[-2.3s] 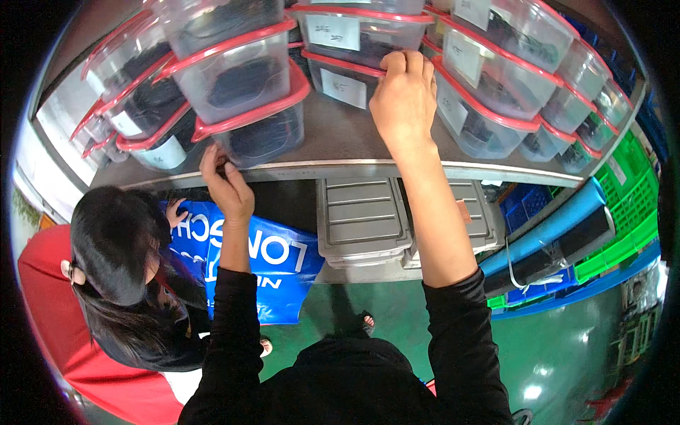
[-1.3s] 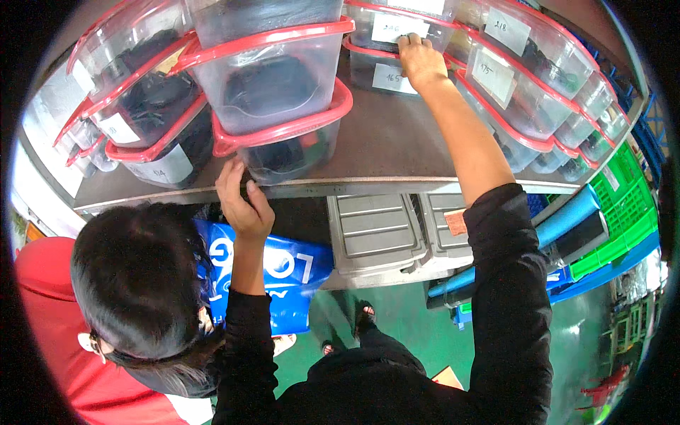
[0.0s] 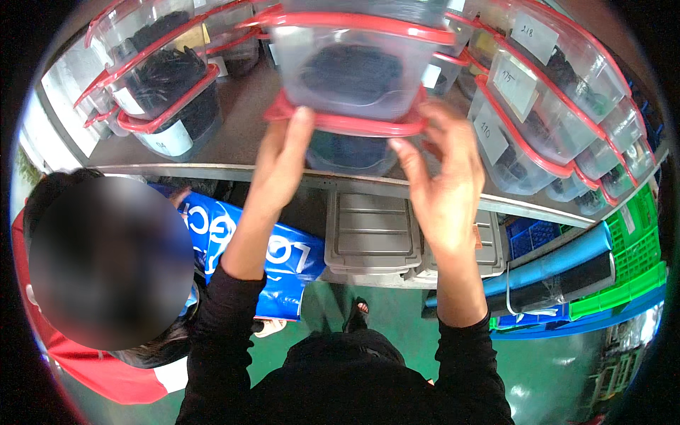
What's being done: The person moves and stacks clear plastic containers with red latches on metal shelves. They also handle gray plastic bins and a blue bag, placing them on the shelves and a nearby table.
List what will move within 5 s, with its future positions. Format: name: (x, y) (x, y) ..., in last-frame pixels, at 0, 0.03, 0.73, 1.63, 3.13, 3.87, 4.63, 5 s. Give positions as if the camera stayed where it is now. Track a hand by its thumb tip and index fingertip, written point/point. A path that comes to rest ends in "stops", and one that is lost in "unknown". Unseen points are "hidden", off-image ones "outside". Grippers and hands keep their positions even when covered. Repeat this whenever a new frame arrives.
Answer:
stack of clear red-lidded containers with dark parts: (356, 74) (369, 75) (454, 73) (448, 68) stops
stack of clear red-lidded containers (labels 088, 094): (159, 83) (159, 83) (159, 83) (155, 77) (160, 85) (174, 86) (158, 86) (225, 69)
left hand: (303, 111)/(306, 100) (320, 108)/(318, 94) (413, 119)/(378, 80) (130, 126)/(140, 124) (127, 132)/(138, 126) (129, 110)/(163, 84) unknown
right hand: (397, 146)/(422, 109) (413, 144)/(437, 109) (473, 148)/(490, 127) (171, 142)/(217, 56) (207, 122)/(255, 49) (217, 193)/(250, 93) (227, 199)/(230, 123) (249, 187)/(242, 140)

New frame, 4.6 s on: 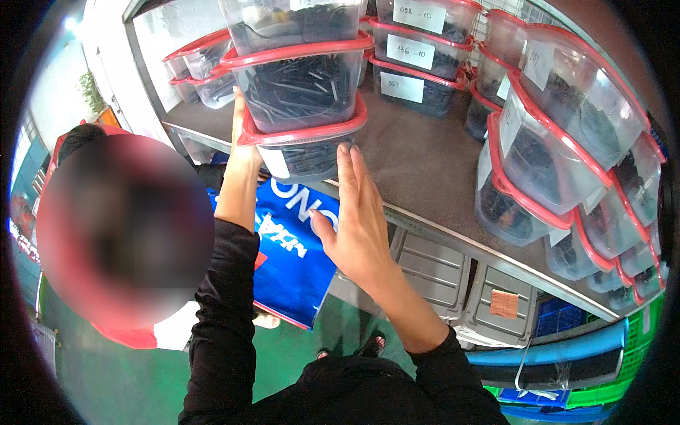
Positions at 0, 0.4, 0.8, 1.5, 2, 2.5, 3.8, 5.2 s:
stack of clear red-lidded containers (labels 088, 094): (301, 90) (366, 100) (429, 116) (438, 111) (429, 118) (446, 130) stops
stack of clear red-lidded containers (labels 254, 217): (606, 223) (606, 223) (606, 223) (606, 223) (606, 223) (606, 223) (622, 236) (625, 327)
right hand: (318, 212)/(349, 147) (351, 213)/(363, 171) (403, 232)/(414, 198) (413, 229)/(431, 195) (416, 230)/(427, 205) (452, 298)/(461, 271) (590, 267)/(634, 282) (577, 383)/(612, 384)

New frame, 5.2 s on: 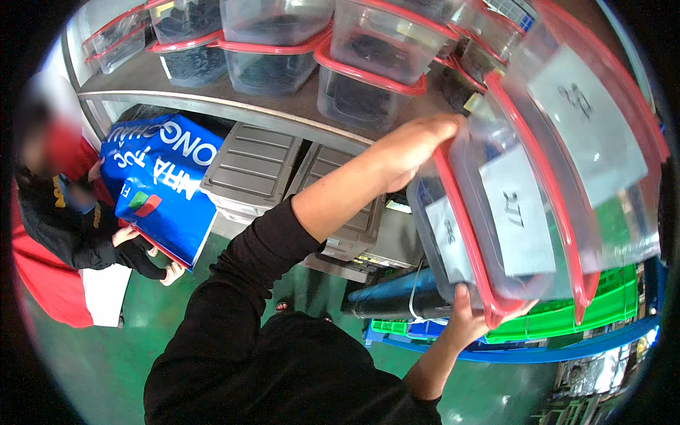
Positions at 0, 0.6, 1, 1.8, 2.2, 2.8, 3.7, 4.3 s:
stack of clear red-lidded containers (labels 254, 217): (521, 202) (484, 270) (372, 265) (150, 392) (104, 401) hidden hidden hidden
left hand: (458, 128)/(476, 131) (410, 219)/(429, 216) (266, 276)/(278, 256) outside unknown
right hand: (456, 285)/(537, 298) (406, 352)/(442, 329) (374, 345)/(389, 313) (222, 382)/(195, 377) (152, 393)/(133, 390) (73, 360)/(71, 363) unknown

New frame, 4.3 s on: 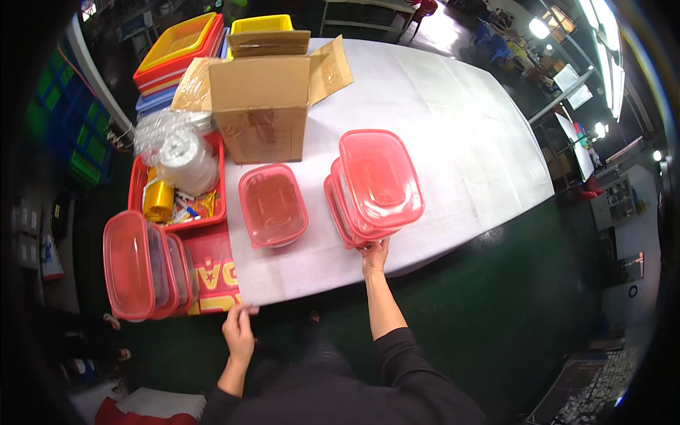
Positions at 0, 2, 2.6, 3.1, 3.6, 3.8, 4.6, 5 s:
left hand: (243, 310)/(249, 305) (30, 261)/(31, 259) unknown
right hand: (374, 233)/(381, 226) (79, 205)/(81, 201) unknown

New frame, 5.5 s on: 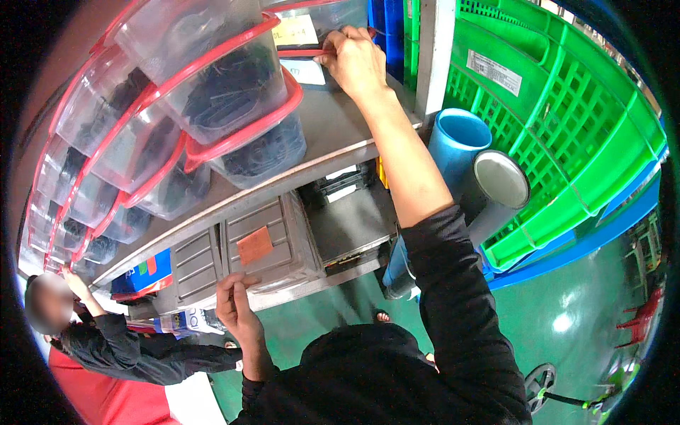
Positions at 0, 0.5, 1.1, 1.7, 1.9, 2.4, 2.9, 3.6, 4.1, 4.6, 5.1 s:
stack of clear red-lidded containers (yellow label 274): (319, 32) (351, 35) (354, 35) stops
left hand: (234, 285)/(239, 277) (232, 298)/(236, 290) (246, 290)/(250, 283) (252, 285)/(256, 279) (259, 282)/(264, 276) (269, 278)/(274, 272) (257, 283)/(260, 276) (263, 271)/(266, 263) (267, 276)/(271, 269) (259, 299)/(262, 293) (275, 299)/(280, 294)
right hand: (317, 62)/(325, 49) (338, 68)/(344, 60) (338, 79)/(344, 64) (342, 58)/(345, 55) (341, 59)/(344, 56) (345, 66)/(345, 58) (348, 68)/(352, 57) (347, 68)/(353, 56) (353, 69)/(363, 53) (355, 67)/(380, 53) (361, 66)/(376, 53)

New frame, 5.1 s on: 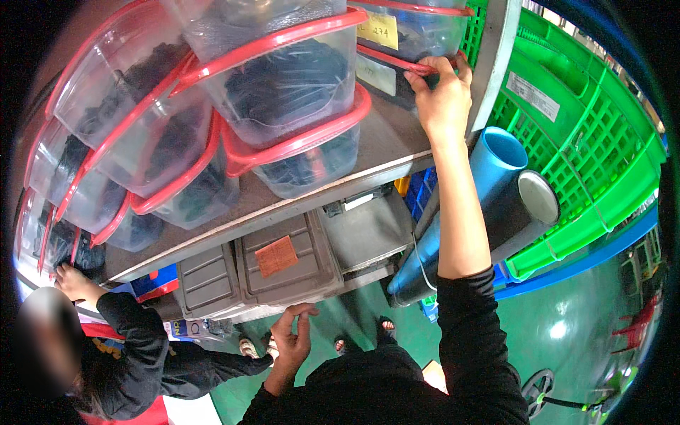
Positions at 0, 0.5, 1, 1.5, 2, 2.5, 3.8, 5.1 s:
stack of clear red-lidded containers (label 050): (284, 93) (284, 93) (284, 93) (284, 93) (284, 93) (284, 93) (414, 62) (339, 31)
stack of clear red-lidded containers (yellow label 274): (409, 37) (377, 31) (351, 29) (336, 31) (342, 28) (339, 24) (304, 30) (304, 30)
left hand: (304, 312)/(309, 307) (317, 310)/(324, 303) (326, 316)/(332, 308) (327, 312)/(333, 306) (322, 314)/(327, 307) (295, 299)/(302, 293) (379, 79)/(359, 65) (183, 202)/(168, 179)
right hand: (410, 75)/(426, 63) (392, 65)/(401, 53) (361, 56)/(360, 52) (343, 63)/(367, 40) (356, 47)/(369, 42) (342, 46)/(354, 40) (441, 129)/(447, 101) (205, 181)/(228, 128)

